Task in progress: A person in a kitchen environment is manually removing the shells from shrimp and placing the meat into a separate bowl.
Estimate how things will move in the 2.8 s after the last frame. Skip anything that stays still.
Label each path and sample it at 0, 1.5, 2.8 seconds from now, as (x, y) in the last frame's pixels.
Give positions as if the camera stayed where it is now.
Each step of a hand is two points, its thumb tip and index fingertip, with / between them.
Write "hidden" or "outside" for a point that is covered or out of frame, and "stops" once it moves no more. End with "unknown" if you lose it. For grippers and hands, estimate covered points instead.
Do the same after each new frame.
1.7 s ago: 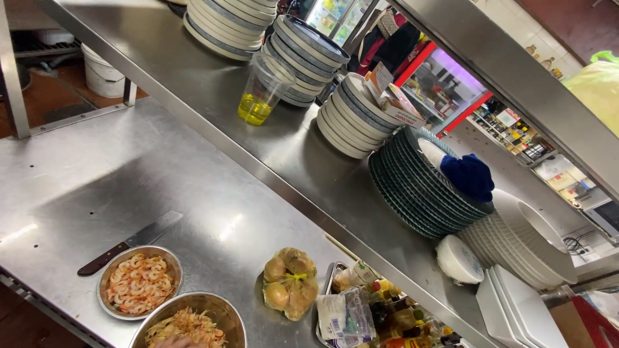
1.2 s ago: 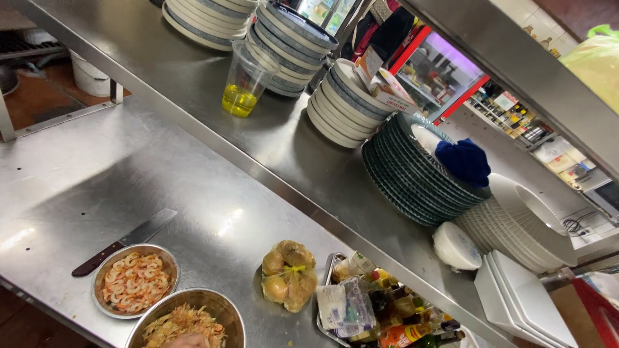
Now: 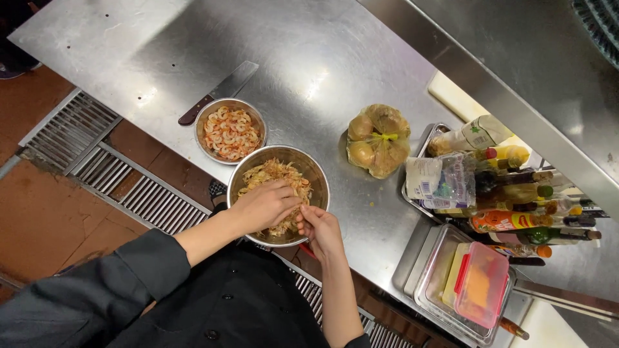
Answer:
left hand: (294, 208)/(297, 204) (296, 203)/(297, 198) (266, 214)/(259, 210)
right hand: (302, 207)/(297, 209) (302, 208)/(297, 208) (316, 236)/(310, 229)

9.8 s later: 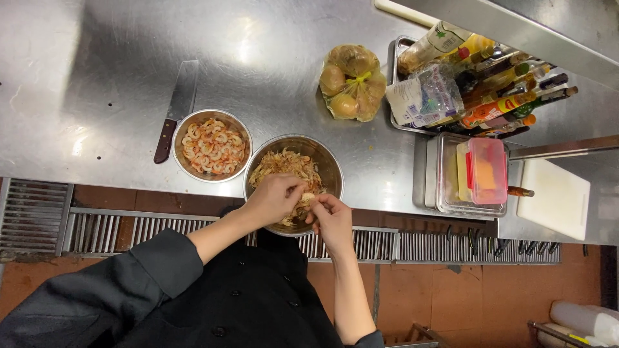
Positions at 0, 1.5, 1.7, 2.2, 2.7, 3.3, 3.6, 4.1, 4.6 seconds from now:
small pink shrimp: (308, 197) (312, 192) (311, 196) (311, 198) (307, 195) (299, 192) (297, 192) (312, 184) (290, 177)
left hand: (303, 190)/(307, 189) (289, 182)/(298, 177) (305, 194)/(311, 189) (307, 200)/(303, 197) (303, 191)/(306, 190) (297, 188)/(299, 183) (292, 181)/(294, 178) (273, 170)/(279, 161) (282, 179)/(285, 171)
right hand: (312, 205)/(308, 202) (313, 198)/(314, 195) (311, 199)/(309, 196) (313, 201)/(306, 201) (314, 201)/(309, 198) (299, 196)/(298, 192) (303, 196)/(300, 194) (312, 189)/(313, 185) (294, 184)/(293, 180)

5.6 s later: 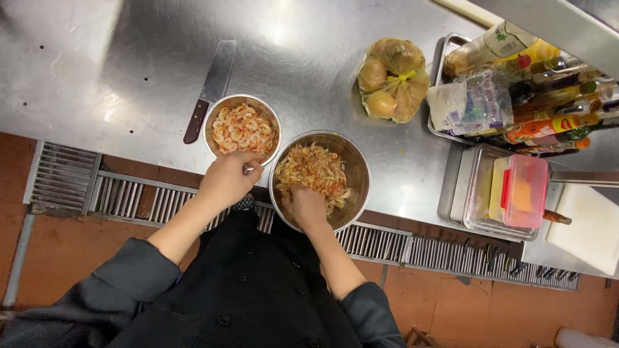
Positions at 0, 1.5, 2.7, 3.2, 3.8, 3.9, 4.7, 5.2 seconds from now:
small pink shrimp: hidden (327, 191) (334, 194) (332, 202) (332, 207) (333, 201) (330, 199) (347, 197)
left hand: (259, 172)/(261, 161) (326, 190)/(326, 188) (322, 190)/(322, 192) (331, 203)/(334, 201) (335, 203)/(333, 201) (331, 197)/(331, 195) (336, 206)/(333, 202) (326, 221)/(330, 204)
right hand: (289, 199)/(292, 197) (330, 195)/(328, 191) (338, 196)/(336, 191) (333, 205)/(332, 198) (337, 207)/(331, 201) (339, 204)/(333, 198) (337, 207)/(334, 202) (353, 200)/(350, 193)

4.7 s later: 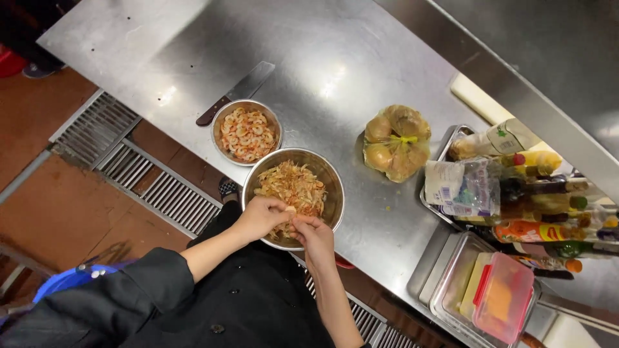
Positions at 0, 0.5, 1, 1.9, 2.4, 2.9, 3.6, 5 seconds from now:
large steel bowl of shrimp and shells: (293, 199) (293, 199) (293, 199) (307, 190) (307, 195) (307, 189) stops
small pink shrimp: (291, 211) (308, 216) hidden hidden hidden hidden hidden hidden
small pink shrimp: hidden hidden hidden hidden hidden hidden (317, 203) (309, 220)
left hand: (293, 217)/(292, 214) (278, 227)/(288, 214) (274, 170)/(273, 166) (265, 202)/(269, 213) (270, 206)/(269, 218) (308, 201)/(306, 200) (315, 208)/(315, 203) (306, 218)/(310, 216)
right hand: (295, 221)/(295, 217) (312, 219)/(313, 214) (322, 226)/(329, 220) (335, 228)/(334, 225) (331, 233)/(331, 229) (352, 221)/(361, 214) (319, 210)/(321, 197) (307, 224)/(306, 218)

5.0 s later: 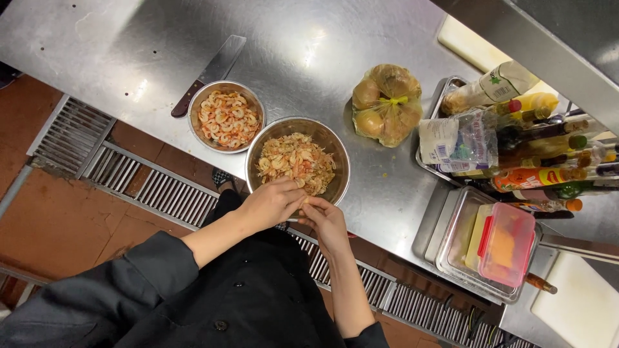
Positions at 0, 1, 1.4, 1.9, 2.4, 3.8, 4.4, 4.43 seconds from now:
small pink shrimp: (305, 200) (305, 197) (301, 211) (306, 197) (248, 132) hidden hidden hidden
small pink shrimp: hidden hidden hidden hidden hidden (319, 194) (304, 194) (303, 194)
left hand: (302, 199)/(306, 196) (301, 195)/(304, 192) (297, 209)/(298, 206) (285, 198)/(288, 199) (255, 147)/(249, 141) (309, 194)/(317, 186) (303, 192)/(308, 188) (303, 192)/(308, 188)
right hand: (303, 205)/(302, 198) (310, 201)/(308, 197) (306, 208)/(301, 207) (312, 201)/(308, 197) (318, 199)/(312, 196) (318, 198)/(320, 195) (305, 197)/(301, 189) (304, 197)/(301, 188)

